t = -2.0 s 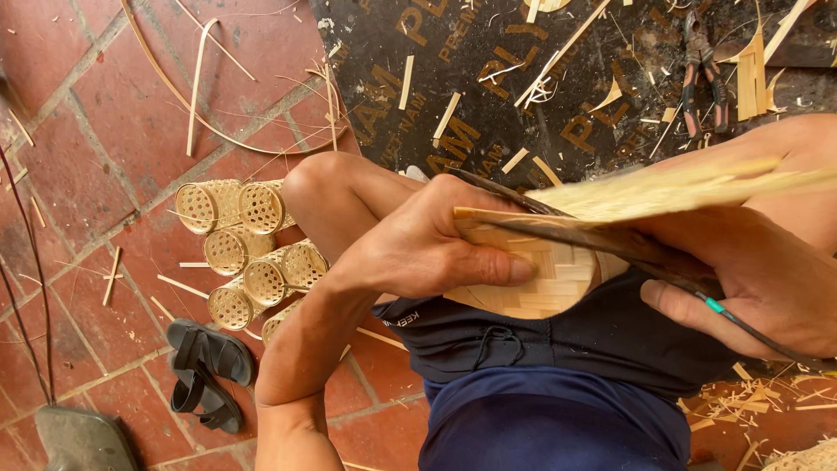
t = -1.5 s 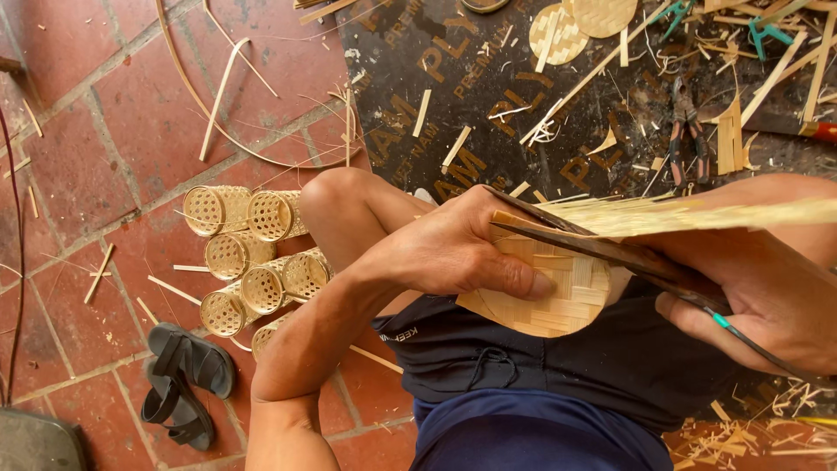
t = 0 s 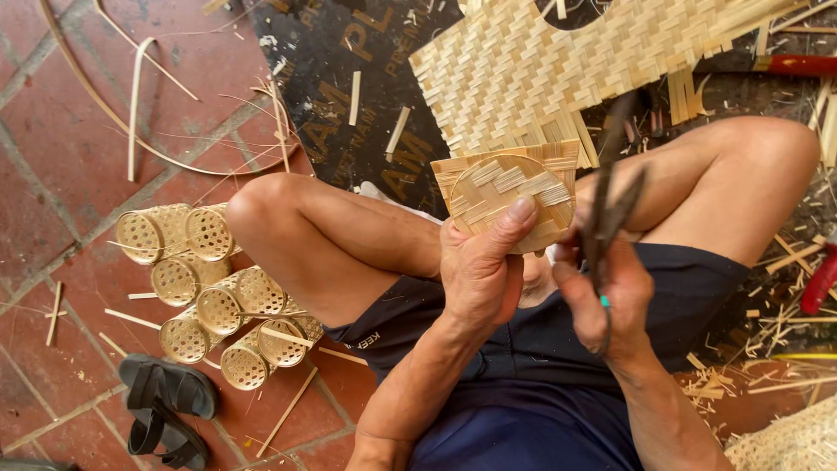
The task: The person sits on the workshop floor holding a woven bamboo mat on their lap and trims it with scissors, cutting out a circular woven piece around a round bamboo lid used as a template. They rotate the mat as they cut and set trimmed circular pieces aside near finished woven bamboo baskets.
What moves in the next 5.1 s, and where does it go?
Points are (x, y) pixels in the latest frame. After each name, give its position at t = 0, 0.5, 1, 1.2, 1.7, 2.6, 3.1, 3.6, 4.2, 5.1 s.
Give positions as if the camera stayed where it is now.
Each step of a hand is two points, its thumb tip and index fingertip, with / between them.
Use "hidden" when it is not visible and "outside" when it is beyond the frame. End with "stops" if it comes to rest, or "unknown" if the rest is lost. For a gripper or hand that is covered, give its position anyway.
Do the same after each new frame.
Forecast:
large black metal scissors: (598, 235) (593, 246) (593, 259) (596, 258) (603, 265) (592, 260) (593, 266) (595, 272) (593, 272) (573, 205)
round woven bamboo lid template: (507, 203) (524, 218) (523, 224) (524, 227) (529, 239) (515, 261) (515, 272) (509, 278) (502, 286) (476, 235)
small woven bamboo piece: (507, 186) (524, 200) (520, 207) (522, 210) (529, 221) (507, 241) (509, 253) (510, 263) (505, 275) (478, 219)
left hand: (522, 207)/(522, 181) (538, 221)/(542, 215) (537, 228)/(541, 215) (540, 236)/(541, 215) (546, 250)/(554, 232) (527, 274)/(539, 250) (527, 284)/(541, 259) (518, 300)/(532, 273) (502, 307)/(503, 288) (487, 254)/(495, 235)
right hand: (560, 259)/(575, 215) (557, 280)/(566, 251) (558, 289)/(567, 255) (563, 290)/(569, 264) (580, 302)/(577, 261) (596, 314)/(576, 264) (599, 312)/(577, 264) (599, 307)/(564, 252) (611, 308)/(573, 258) (523, 245)/(543, 192)

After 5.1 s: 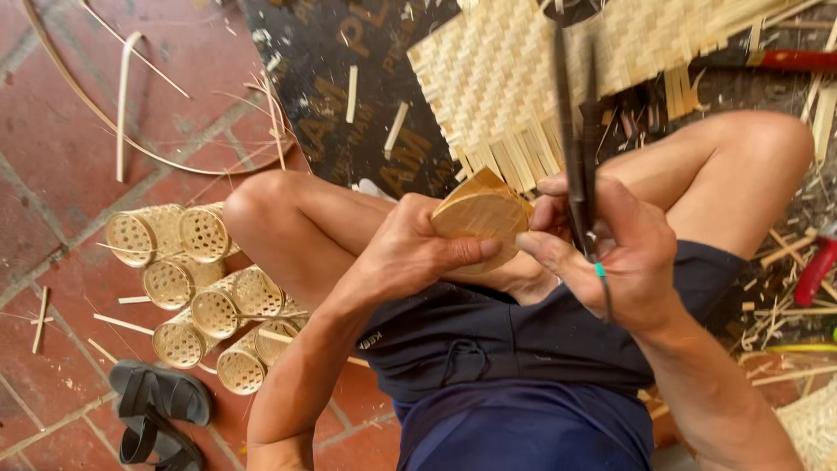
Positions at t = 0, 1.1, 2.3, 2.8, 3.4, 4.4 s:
large black metal scissors: (581, 196) (517, 229) (531, 224) (537, 229) (539, 235) (555, 242)
round woven bamboo lid template: (481, 229) (396, 172) (450, 203) (454, 208) (460, 214) (473, 225)
small woven bamboo piece: (483, 213) (390, 155) (436, 187) (441, 193) (451, 199) (465, 217)
left hand: (493, 248)/(501, 229) (396, 175)/(392, 155) (455, 211)/(453, 189) (460, 215)/(457, 193) (465, 219)/(463, 200) (479, 235)/(481, 210)
right hand: (530, 238)/(551, 184) (498, 271)/(488, 223) (513, 262)/(515, 247) (520, 264)/(519, 248) (523, 276)/(522, 255) (544, 279)/(535, 248)

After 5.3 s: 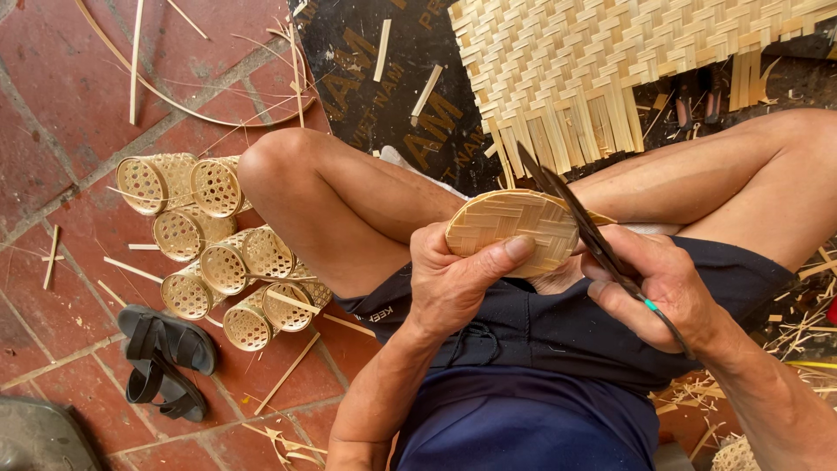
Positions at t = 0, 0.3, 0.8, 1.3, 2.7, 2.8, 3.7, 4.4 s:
large black metal scissors: (591, 235) (597, 234) (620, 239) (671, 137) (764, 192) (772, 193) outside (741, 295)
large woven bamboo mat: (602, 42) (602, 42) (602, 42) (602, 42) (620, 57) (626, 51) (635, 60) (613, 245)
round woven bamboo lid template: (513, 234) (515, 237) (518, 245) (582, 174) (657, 196) (661, 197) outside (658, 314)
small woven bamboo piece: (514, 229) (517, 232) (518, 240) (525, 184) outside stops
left hand: (519, 245)/(526, 220) (522, 252)/(531, 224) (523, 259)/(534, 231) (520, 188)/(542, 196) outside outside outside (585, 339)/(594, 315)
right hand: (595, 287)/(575, 248) (599, 281)/(582, 250) (633, 277)/(607, 234) (607, 185)/(628, 140) (693, 209)/(710, 182) (697, 211)/(715, 184) outside (701, 331)/(719, 294)

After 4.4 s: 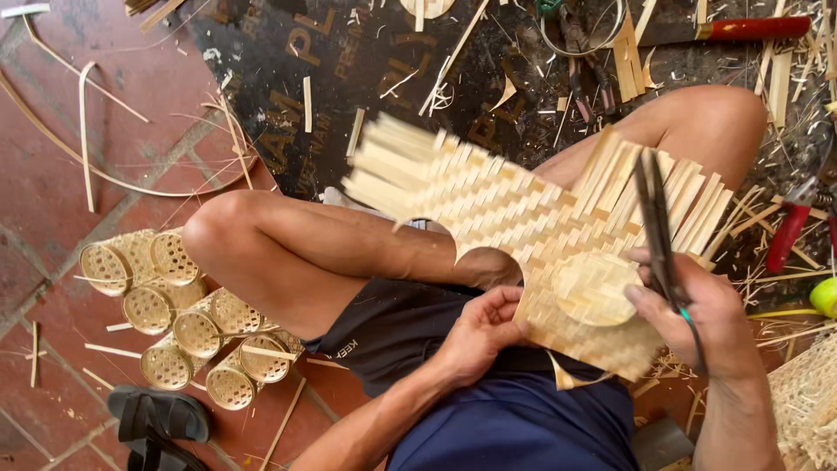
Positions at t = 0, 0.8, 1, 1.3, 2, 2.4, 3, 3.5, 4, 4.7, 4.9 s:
large black metal scissors: (662, 255) (684, 234) (682, 236) (728, 239) (682, 258) (623, 254) (746, 318) (743, 248) (770, 246) (794, 236) (775, 238)
large woven bamboo mat: (549, 233) (539, 235) (536, 235) (537, 247) (574, 193) (555, 193) (557, 176) (621, 90) (600, 66) (633, 77) (623, 76)
round woven bamboo lid template: (598, 288) (603, 266) (603, 264) (638, 268) (599, 277) (582, 275) (568, 250) (604, 181) (606, 181) (647, 168) (627, 170)
right hand: (637, 295)/(644, 259) (640, 268)/(646, 239) (640, 267)/(648, 237) (670, 270)/(681, 240) (631, 288)/(647, 259) (602, 279)/(623, 259) (673, 301)/(712, 290) (646, 243)/(655, 207) (653, 225)/(698, 197) (687, 215)/(745, 195) (666, 215)/(730, 190)

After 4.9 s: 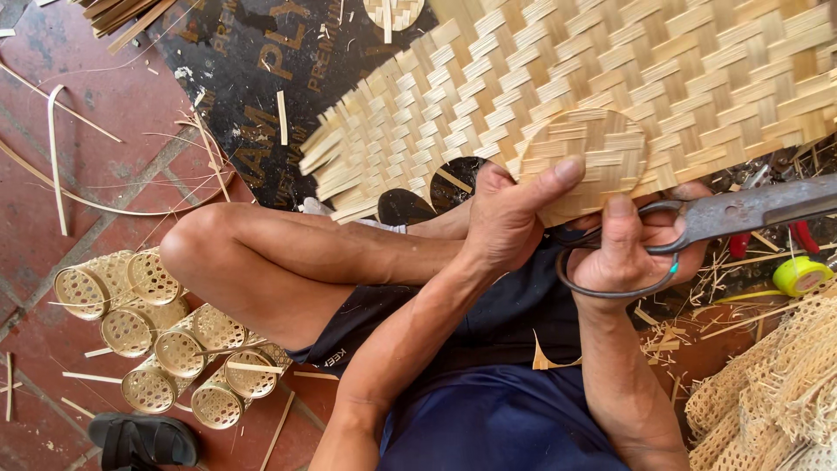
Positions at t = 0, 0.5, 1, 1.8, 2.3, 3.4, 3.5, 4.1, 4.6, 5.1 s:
large black metal scissors: (719, 216) (704, 217) (658, 212) (584, 208) (599, 210) (555, 221) (554, 223) (535, 224) (523, 233) (526, 230)
large woven bamboo mat: (575, 76) (561, 75) (499, 49) (503, 49) (517, 55) (481, 76) (473, 79) (439, 94) (443, 93) (424, 97)
round woven bamboo lid template: (585, 162) (567, 160) (532, 146) (545, 154) (542, 169) (499, 186) (495, 189) (470, 201) (451, 215) (456, 213)
left hand: (565, 171)/(574, 155) (548, 153)/(555, 142) (519, 142)/(524, 123) (528, 155)/(523, 131) (523, 164)/(516, 137) (486, 183)/(481, 155) (482, 184)/(478, 160) (461, 195)/(459, 162) (446, 206)/(448, 176) (452, 207)/(457, 179)
right hand: (622, 201)/(678, 175) (603, 201)/(647, 179) (587, 214)/(615, 174) (559, 251)/(563, 177) (573, 261)/(551, 194) (540, 262)/(521, 207) (538, 264)/(516, 212) (531, 268)/(504, 221) (524, 274)/(508, 255) (540, 278)/(513, 252)

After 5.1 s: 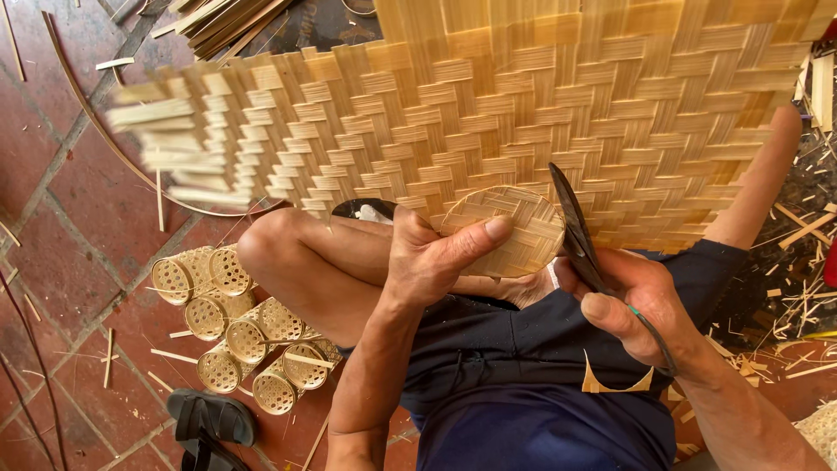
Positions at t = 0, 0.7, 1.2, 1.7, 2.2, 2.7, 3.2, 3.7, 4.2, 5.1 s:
large black metal scissors: (579, 251) (579, 253) (553, 240) (525, 216) (524, 208) (515, 217) (525, 219) (515, 219) (514, 215) (536, 208)
large woven bamboo mat: (477, 118) (424, 103) (423, 101) (418, 83) (410, 75) (426, 67) (427, 60) (410, 52) (413, 58) (451, 68)
round woven bamboo lid template: (504, 232) (477, 222) (457, 239) (428, 228) (427, 217) (431, 220) (432, 218) (430, 219) (428, 221) (437, 221)
left hand: (500, 226)/(506, 197) (477, 216)/(482, 186) (456, 232)/(470, 194) (432, 215)/(448, 177) (430, 211)/(446, 179) (433, 210)/(450, 183) (437, 210)/(457, 176) (431, 213)/(446, 185) (429, 218)/(448, 185) (438, 223)/(452, 201)
right hand: (591, 303)/(565, 272) (648, 306)/(555, 260) (589, 300)/(540, 262) (563, 274)/(544, 226) (550, 248)/(530, 247) (538, 252)/(515, 251) (551, 251)/(531, 257) (542, 257)/(517, 254) (541, 260)/(510, 242) (556, 254)/(565, 255)

